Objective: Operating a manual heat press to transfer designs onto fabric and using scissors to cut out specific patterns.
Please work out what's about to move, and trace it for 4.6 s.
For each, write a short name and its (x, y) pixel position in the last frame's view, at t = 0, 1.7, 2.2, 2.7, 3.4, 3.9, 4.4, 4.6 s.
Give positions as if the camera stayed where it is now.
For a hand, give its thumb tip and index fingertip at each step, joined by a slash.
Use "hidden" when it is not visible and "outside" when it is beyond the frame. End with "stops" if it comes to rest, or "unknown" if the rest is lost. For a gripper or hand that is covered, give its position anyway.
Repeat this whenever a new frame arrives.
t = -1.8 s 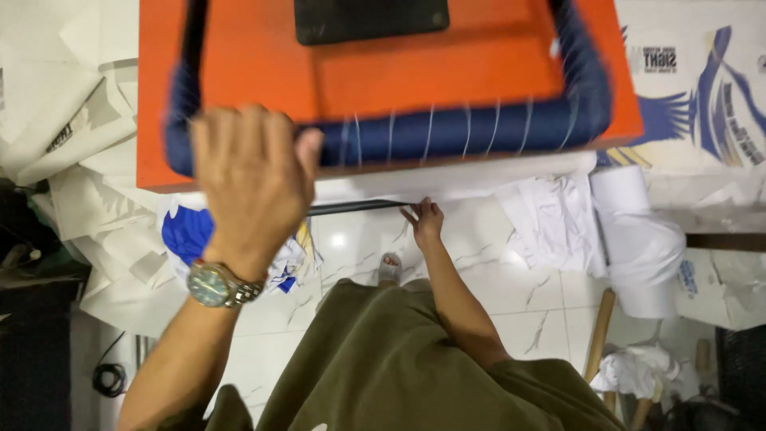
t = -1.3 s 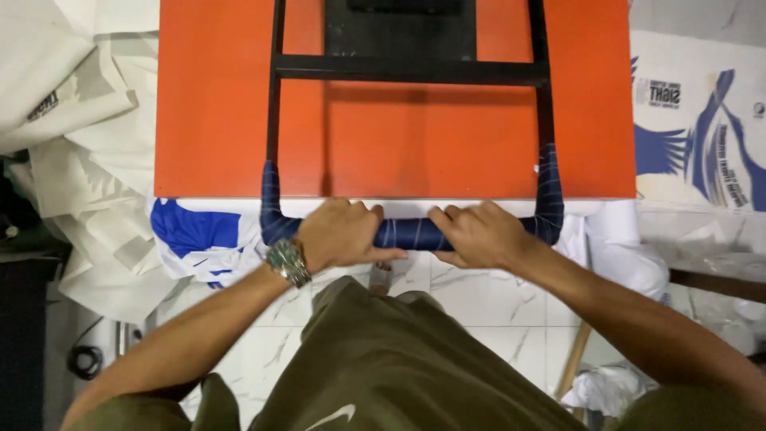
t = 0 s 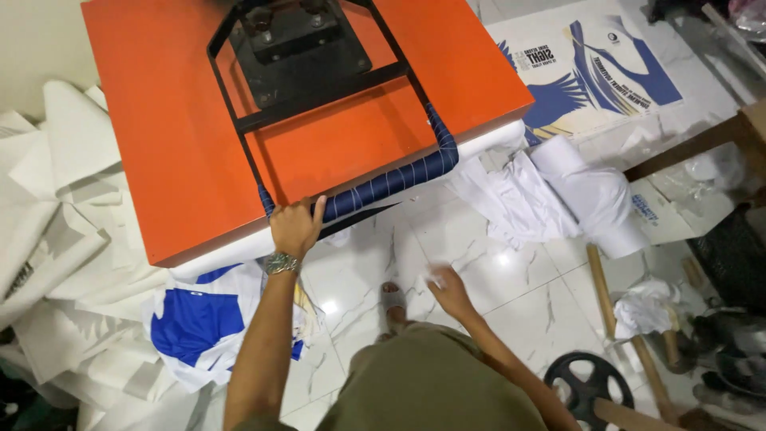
orange heat press lid with blue-wrapped handle: (314, 102) (307, 91) (306, 91) (300, 97) stops

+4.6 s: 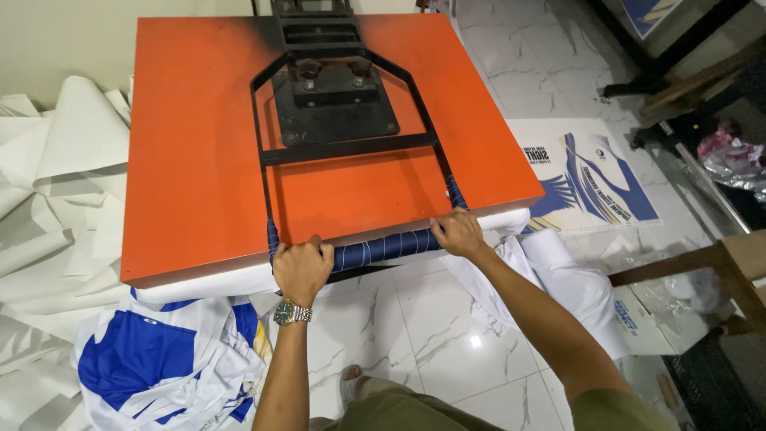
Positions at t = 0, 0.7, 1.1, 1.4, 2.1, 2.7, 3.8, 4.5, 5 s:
left hand: (324, 244)/(317, 257) (323, 246)/(320, 250) (323, 247)/(319, 248) (322, 246)/(319, 249) (325, 249)/(318, 249) (324, 247)/(318, 250) (325, 243)/(320, 244) stops

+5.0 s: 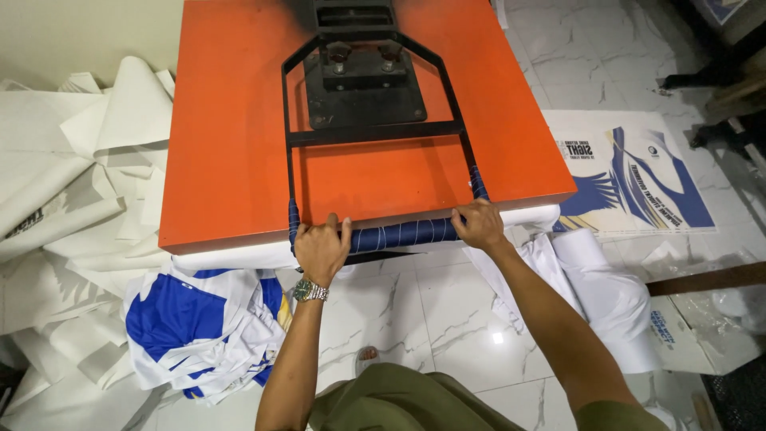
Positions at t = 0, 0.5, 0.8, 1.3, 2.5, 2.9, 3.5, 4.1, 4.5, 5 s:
orange heat press lid with blue-wrapped handle: (369, 125) (370, 125) (370, 124) (365, 123) (367, 124) (369, 125) (370, 126) (369, 124) (373, 121) (371, 101)
left hand: (347, 221)/(335, 220) (338, 226)/(334, 205) (348, 232)/(341, 230) (350, 226)/(348, 227) (354, 225)/(344, 232) (354, 224)/(343, 237) (353, 227)/(345, 240) (353, 224)/(355, 228) (359, 222)/(356, 230) (369, 243)/(370, 223)
right hand: (451, 211)/(460, 224) (450, 210)/(460, 225) (451, 210)/(459, 222) (450, 210)/(458, 223) (450, 209)/(460, 224) (450, 209)/(460, 223) (450, 209)/(459, 223) (449, 210)/(458, 224) (449, 213)/(453, 220) (429, 240)/(443, 226)

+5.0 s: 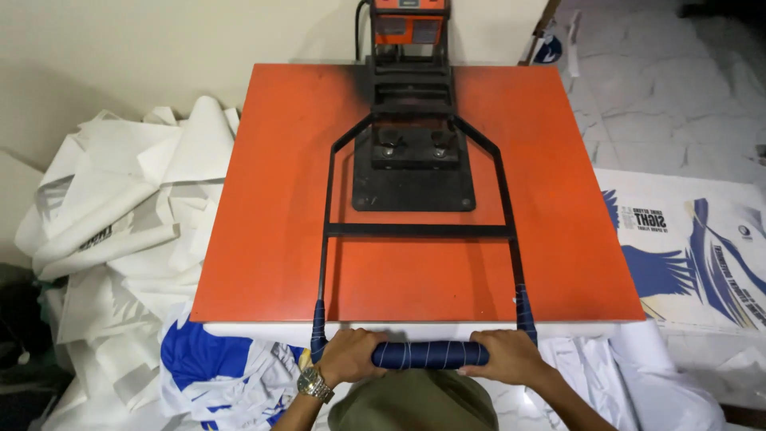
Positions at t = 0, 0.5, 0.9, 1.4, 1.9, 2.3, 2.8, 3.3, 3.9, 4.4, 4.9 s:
orange heat press lid with blue-wrapped handle: (414, 204) (409, 205) (410, 208) (412, 208) (411, 209) (412, 209) (415, 207) (407, 206) (407, 203) (403, 207) (398, 224)
white padded sliding press tray: (419, 332) (419, 332) (419, 332) (419, 332) (419, 332) (419, 332) (419, 332) (419, 332) (419, 332) (419, 332) (384, 330)
left hand: (389, 370)/(394, 340) (384, 374)/(374, 349) (384, 375)/(376, 345) (383, 371)/(376, 340) (400, 366)/(373, 339) (451, 351)/(421, 348) (449, 342)/(413, 356) (445, 342)/(421, 349) (445, 342)/(408, 344) (464, 404)/(448, 399) (373, 375)/(374, 345)
right hand: (458, 371)/(476, 349) (454, 369)/(480, 350) (453, 368)/(478, 344) (453, 369)/(479, 344) (456, 368)/(475, 351) (443, 362)/(449, 350) (435, 361)/(454, 354) (430, 363)/(437, 355) (418, 360)/(442, 335) (464, 358)/(461, 346) (446, 367)/(470, 326)

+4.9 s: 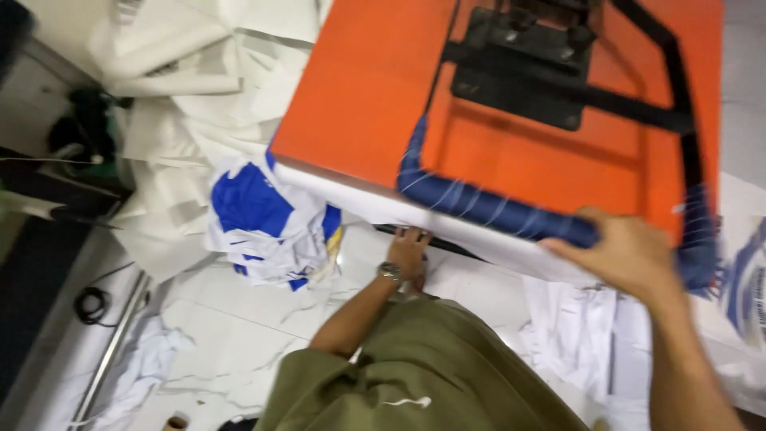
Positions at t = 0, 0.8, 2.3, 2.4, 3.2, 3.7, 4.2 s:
white padded sliding press tray: (437, 227) (461, 230) (459, 295) stops
white transfer paper sheet: hidden (459, 190) (388, 253) (366, 250) hidden hidden hidden
long white fabric with blue sleeve prints: hidden (251, 327) (251, 327) (251, 327) (251, 327) (251, 327) (218, 185)
left hand: (423, 258)/(432, 234) (408, 326)/(409, 296) (216, 207)/(224, 207) (201, 116)/(204, 123) unknown
right hand: (550, 242)/(576, 219) (404, 330)/(411, 304) outside outside (361, 424)/(355, 414) (239, 289)/(236, 284) (281, 122)/(290, 116)

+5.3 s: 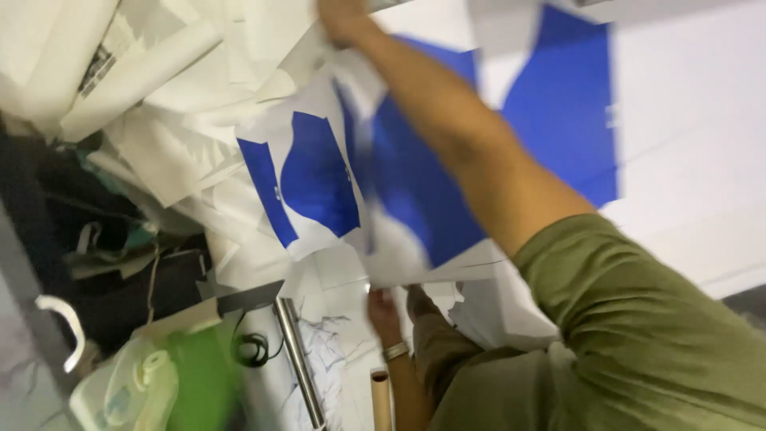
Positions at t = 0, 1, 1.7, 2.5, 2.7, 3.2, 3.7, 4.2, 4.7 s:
long white fabric with blue sleeve prints: (467, 168) (489, 159) outside outside outside outside outside outside outside
left hand: (379, 288)/(367, 278) (356, 284)/(357, 280) (514, 245)/(477, 226) outside outside outside outside outside outside
right hand: (302, 26)/(299, 10) (330, 64)/(322, 68) (582, 212)/(579, 205) outside outside outside outside outside outside

